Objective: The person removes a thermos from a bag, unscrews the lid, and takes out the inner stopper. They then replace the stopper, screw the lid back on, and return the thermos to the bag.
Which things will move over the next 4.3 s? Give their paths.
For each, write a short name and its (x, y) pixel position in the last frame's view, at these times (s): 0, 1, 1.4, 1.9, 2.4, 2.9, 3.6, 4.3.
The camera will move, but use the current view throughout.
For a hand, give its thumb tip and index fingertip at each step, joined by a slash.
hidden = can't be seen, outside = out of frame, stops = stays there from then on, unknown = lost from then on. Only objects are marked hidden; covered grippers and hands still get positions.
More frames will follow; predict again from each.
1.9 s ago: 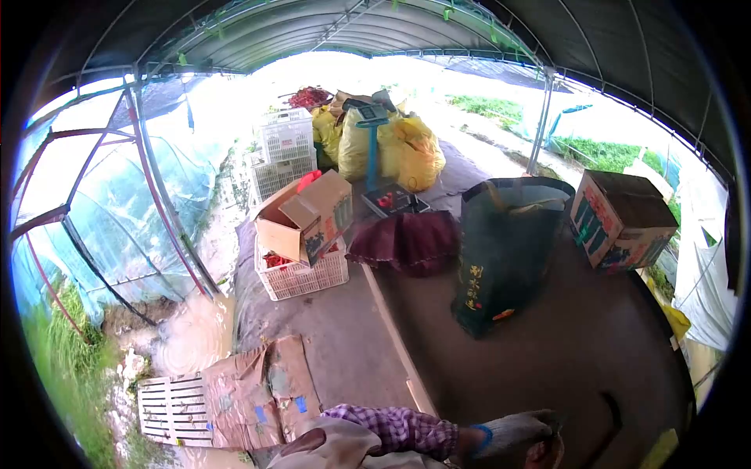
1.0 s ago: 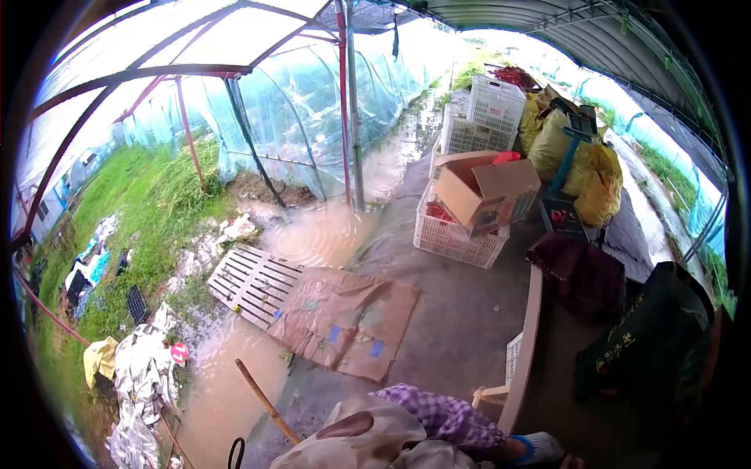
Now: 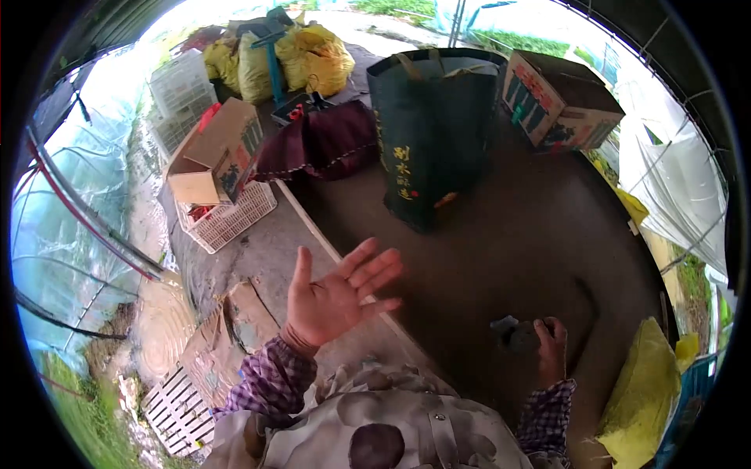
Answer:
stainless steel thermos: hidden hidden hidden hidden hidden hidden (617, 72) (530, 286)
gray work glove with blue cuff: (515, 334) (514, 354) stops
left hand: (308, 245)/(378, 242) (368, 190)/(357, 125) (382, 120)/(394, 72) (405, 121)/(415, 110) (404, 121)/(412, 113) (420, 115)/(429, 106) (463, 114)/(477, 89) (447, 286)/(455, 250)
right hand: (540, 326)/(543, 320) (528, 147)/(533, 117) (453, 107)/(452, 93) (466, 60)/(466, 61) (468, 121)/(479, 116) (453, 111)/(470, 101) unknown

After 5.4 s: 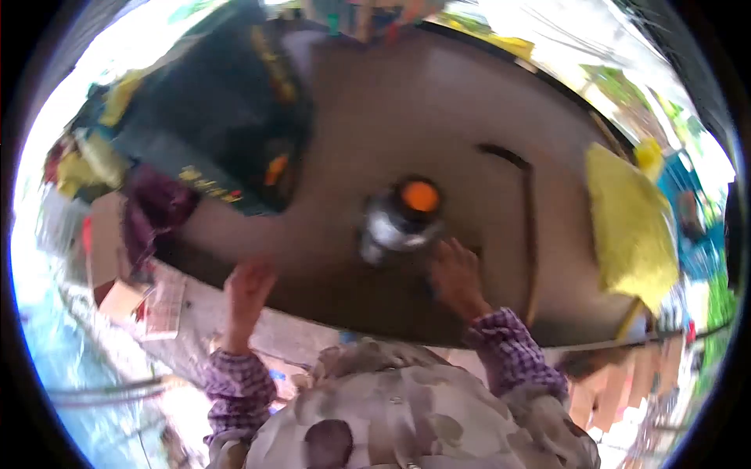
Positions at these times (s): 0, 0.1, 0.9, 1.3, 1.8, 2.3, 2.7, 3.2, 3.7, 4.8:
stainless steel thermos: (395, 225) (395, 225) (384, 225) (379, 231) (387, 242) (385, 242) (388, 247) (399, 241) (382, 264) (350, 264)
left hand: (272, 277)/(266, 259) (269, 279)/(263, 262) (357, 234)/(353, 195) (388, 259)/(371, 188) (361, 217)/(361, 194) (371, 198)/(374, 192) (379, 201)/(388, 199) (376, 204)/(375, 199) (372, 219)/(375, 219) (318, 224)/(319, 226)
right hand: (437, 272)/(434, 256) (435, 273)/(432, 262) (395, 213)/(427, 171) (381, 209)/(423, 184) (379, 210)/(424, 185) (384, 208)/(419, 190) (384, 236)/(406, 204) (416, 232)/(447, 185) (393, 263)/(419, 220) (355, 258)/(387, 214)

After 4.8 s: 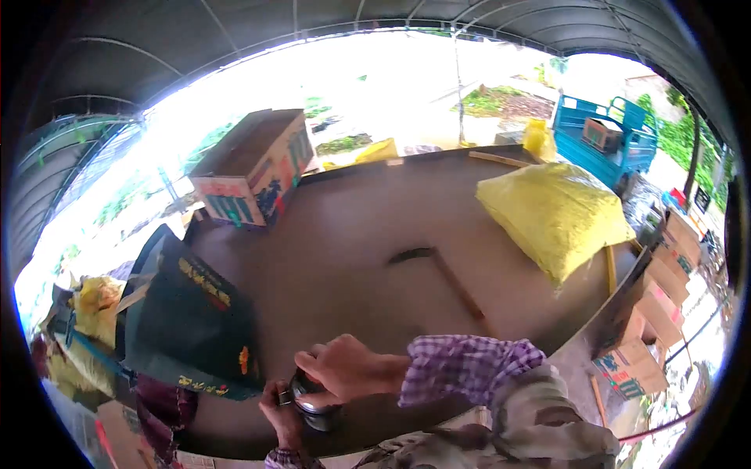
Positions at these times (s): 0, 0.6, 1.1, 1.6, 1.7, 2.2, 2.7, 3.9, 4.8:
stainless steel thermos: (315, 403) (304, 410) (313, 409) (326, 404) (327, 402) (321, 395) (324, 400) (285, 412) (237, 403)
black thermos stopper with orange button: hidden (295, 395) (309, 387) (324, 373) (324, 371) (304, 351) (353, 323) hidden hidden
left hand: (285, 386)/(286, 388) (300, 378)/(298, 369) (302, 384)/(297, 377) (308, 384)/(301, 374) (308, 383)/(301, 372) (295, 382)/(292, 377) (297, 393)/(293, 387) (177, 422)/(191, 404) outside/(132, 435)
right hand: (304, 397)/(311, 364) (316, 416)/(280, 387) (316, 402)/(302, 377) (323, 390)/(327, 355) (326, 390)/(327, 358) (326, 363)/(284, 338) (349, 330)/(348, 313) (305, 399)/(277, 368) (272, 378)/(235, 316)

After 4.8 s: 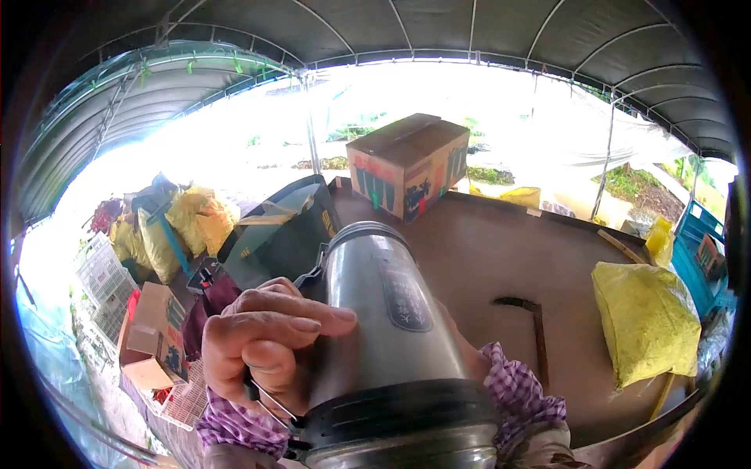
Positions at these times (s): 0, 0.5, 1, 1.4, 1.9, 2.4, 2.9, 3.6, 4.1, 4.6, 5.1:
stainless steel thermos: (387, 346) (396, 338) (393, 343) (396, 345) (395, 338) (397, 335) (392, 338) (385, 330) stops
left hand: (260, 361)/(288, 332) (252, 365)/(289, 327) (232, 391)/(276, 340) (223, 388)/(274, 337) (231, 372)/(278, 328) (229, 362)/(276, 319) (223, 363)/(267, 324) (218, 351)/(261, 314) (213, 342)/(257, 305) (210, 351)/(251, 308) (208, 357)/(250, 312)
right hand: (405, 342)/(387, 281) (410, 326)/(393, 257) (416, 331)/(391, 259) (416, 327)/(395, 255) (417, 327)/(395, 257) (417, 325)/(394, 252) (416, 327)/(390, 256) (412, 325)/(386, 252) (402, 320)/(384, 246) (410, 319)/(385, 244) (410, 320)/(385, 247)

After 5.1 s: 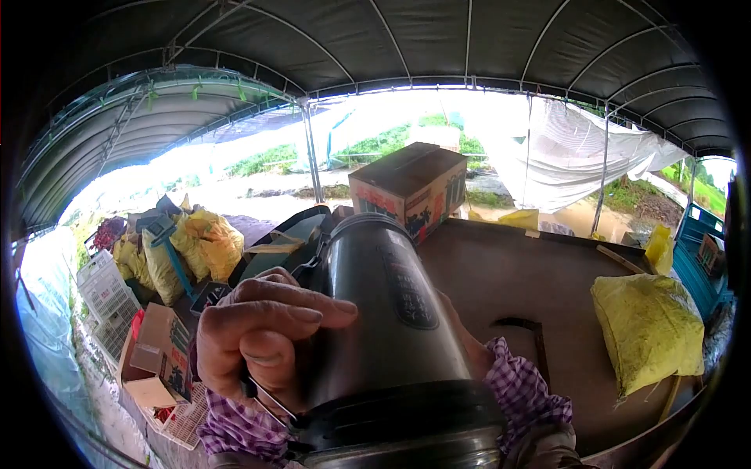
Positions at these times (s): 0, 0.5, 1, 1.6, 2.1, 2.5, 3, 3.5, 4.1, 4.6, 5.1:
stainless steel thermos: (388, 341) (387, 346) (384, 369) (390, 355) (394, 362) (400, 374) (408, 401) (408, 389) (412, 366) (417, 346) (413, 345)
left hand: (260, 348)/(287, 318) (270, 329)/(297, 311) (307, 287)/(326, 299) (337, 296)/(346, 312) (338, 304)/(350, 316) (335, 308)/(349, 320) (334, 322)/(347, 330) (329, 353)/(346, 348) (342, 367)/(341, 351) (326, 353)/(339, 326) (303, 367)/(327, 327)
right hand: (412, 335)/(388, 272) (393, 342)/(390, 290) (390, 375)/(379, 358) (400, 382)/(385, 379) (395, 404)/(388, 391) (390, 394)/(391, 373) (412, 389)/(391, 376) (415, 382)/(402, 352) (433, 361)/(414, 307) (431, 340)/(409, 282) (429, 335)/(408, 273)

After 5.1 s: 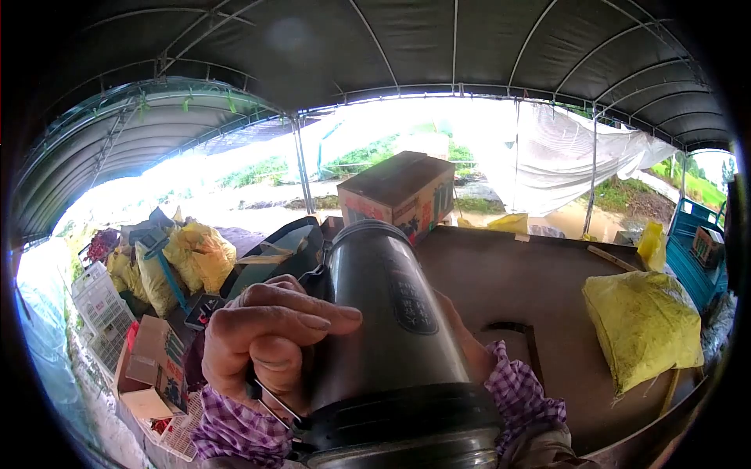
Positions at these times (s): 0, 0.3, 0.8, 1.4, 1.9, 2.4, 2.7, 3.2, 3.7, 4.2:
stainless steel thermos: (390, 347) (386, 360) (384, 389) (366, 374) (367, 379) (386, 399) (368, 399) (354, 392) (354, 369) (366, 358)
left hand: (274, 359)/(299, 326) (277, 370)/(298, 336) (304, 307)/(328, 320) (320, 298)/(335, 313) (333, 303)/(340, 322) (305, 341)/(325, 345) (282, 363)/(297, 357) (278, 398)/(290, 383) (277, 395)/(282, 367) (282, 394)/(294, 357)
right hand: (411, 339)/(390, 280) (397, 353)/(389, 298) (400, 373)/(384, 353) (393, 376)/(376, 374) (400, 378)/(383, 374) (395, 384)/(378, 369) (385, 387)/(366, 365) (373, 390)/(349, 348) (376, 370)/(344, 313) (383, 348)/(341, 295)

